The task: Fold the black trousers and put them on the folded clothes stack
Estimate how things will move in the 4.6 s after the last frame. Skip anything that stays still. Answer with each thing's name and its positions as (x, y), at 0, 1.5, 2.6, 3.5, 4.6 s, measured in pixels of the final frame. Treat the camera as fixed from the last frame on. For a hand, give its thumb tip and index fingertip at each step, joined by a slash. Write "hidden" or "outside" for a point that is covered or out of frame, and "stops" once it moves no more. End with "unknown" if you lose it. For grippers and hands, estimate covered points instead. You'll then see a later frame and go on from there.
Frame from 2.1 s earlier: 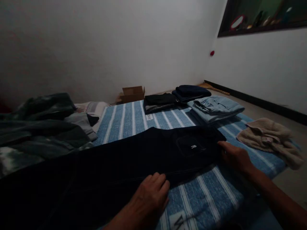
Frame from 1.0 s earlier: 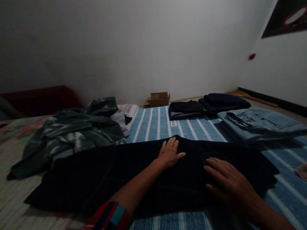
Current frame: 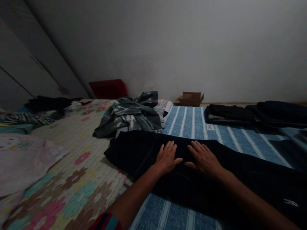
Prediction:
left hand: (182, 159)/(177, 146) (175, 147)/(175, 140) unknown
right hand: (186, 163)/(188, 147) (178, 163)/(186, 150) (180, 162)/(186, 145) (178, 170)/(183, 157) (180, 178)/(179, 167)

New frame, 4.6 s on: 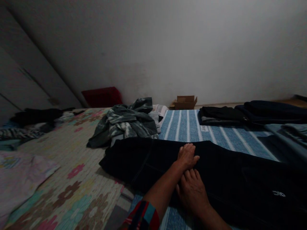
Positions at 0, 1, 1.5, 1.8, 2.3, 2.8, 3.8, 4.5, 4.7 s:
black trousers with white logo: (192, 176) (191, 175) (190, 173) (190, 173) (220, 178) hidden (238, 185) (233, 179) (233, 177)
left hand: (199, 157)/(196, 148) (114, 153)/(111, 156) (119, 151)/(114, 156) (119, 133)/(115, 139) (155, 113)/(147, 117) (184, 117)/(174, 122) (244, 195)/(237, 177) (192, 160)/(186, 149) (195, 167)/(188, 150)
right hand: (178, 182)/(177, 171) (177, 179)/(179, 168) (177, 159)/(183, 147) (177, 158)/(183, 146) (172, 174)/(175, 161) (176, 138)/(173, 143) (221, 156)/(221, 153) (218, 160)/(219, 152) (219, 160)/(223, 150)

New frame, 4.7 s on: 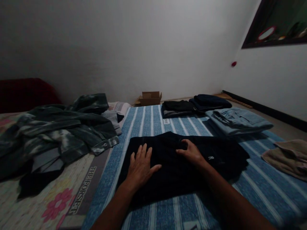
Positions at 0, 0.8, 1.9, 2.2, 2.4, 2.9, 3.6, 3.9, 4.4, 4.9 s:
black trousers with white logo: (182, 163) (180, 163) (186, 164) (188, 164) (189, 164) (188, 164) (188, 166) (177, 172) (145, 181) (147, 174)
left hand: (158, 164)/(151, 149) (158, 168)/(155, 153) (144, 208)/(150, 200) (132, 202)/(136, 191) (130, 201)/(135, 192) (142, 200)/(146, 189) (143, 205)/(146, 189) (152, 160)/(149, 146) (67, 154)/(76, 134) (35, 185)/(42, 179)
right hand: (177, 150)/(180, 141) (180, 154)/(186, 142) (182, 160)/(188, 147) (183, 161)/(187, 153) (184, 162)/(187, 155) (181, 156)/(186, 150) (176, 152)/(181, 141) (155, 143)/(162, 127) (67, 140)/(81, 124) (37, 184)/(41, 173)

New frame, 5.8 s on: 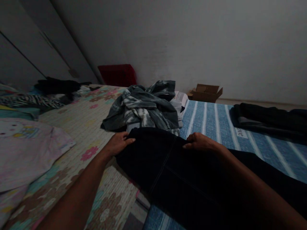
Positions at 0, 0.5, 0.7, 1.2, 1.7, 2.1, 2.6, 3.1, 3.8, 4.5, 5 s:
black trousers with white logo: (211, 182) (210, 180) (211, 181) (213, 185) (212, 184) (212, 184) (216, 185) (218, 186) (219, 188) (234, 200) outside
left hand: (137, 139)/(133, 140) (138, 140)/(134, 140) (137, 139)/(133, 140) (137, 139)/(132, 139) (137, 139)/(132, 140) (137, 139)/(132, 139) (138, 140)/(133, 139) (139, 139)/(134, 139) (139, 138)/(134, 137) (148, 126)/(142, 119) (238, 144)/(218, 122)
right hand: (184, 147)/(191, 150) (193, 143)/(187, 141) (193, 142)/(190, 142) (190, 140)/(190, 142) (195, 150)/(203, 150) (200, 150)/(207, 149) (201, 144)/(208, 149) (201, 141)/(207, 147) (201, 143)/(203, 144) (189, 160)/(187, 152) (201, 152)/(195, 154)

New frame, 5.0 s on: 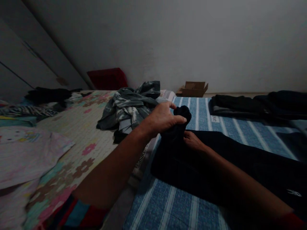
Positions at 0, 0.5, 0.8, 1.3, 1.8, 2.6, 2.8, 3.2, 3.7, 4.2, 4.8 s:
black trousers with white logo: (218, 167) (234, 167) (233, 165) (233, 166) (240, 170) (236, 168) (239, 169) (238, 169) (247, 171) (242, 170) (250, 170)
left hand: (185, 121)/(179, 110) (181, 117)/(174, 108) (202, 133)/(194, 120) (213, 155)/(205, 139) (218, 160)/(208, 145) (208, 156)/(210, 149) (209, 154)/(211, 149) (209, 156)/(210, 150) (201, 142)/(200, 140) (211, 157)/(209, 142) (208, 162)/(209, 147)
right hand: (178, 136)/(175, 139) (170, 125)/(169, 126) unknown

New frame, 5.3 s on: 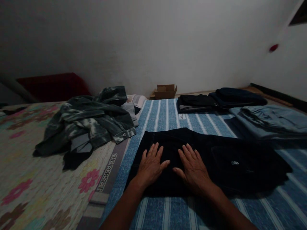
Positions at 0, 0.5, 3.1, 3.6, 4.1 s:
black trousers with white logo: (201, 162) (201, 162) (163, 164) (168, 165) (166, 165)
left hand: (167, 161)/(163, 148) (180, 159)/(186, 149) unknown
right hand: (175, 168)/(179, 151) (185, 167)/(182, 155) (143, 144)/(147, 145) (141, 150)/(146, 149) (141, 164)/(142, 164)

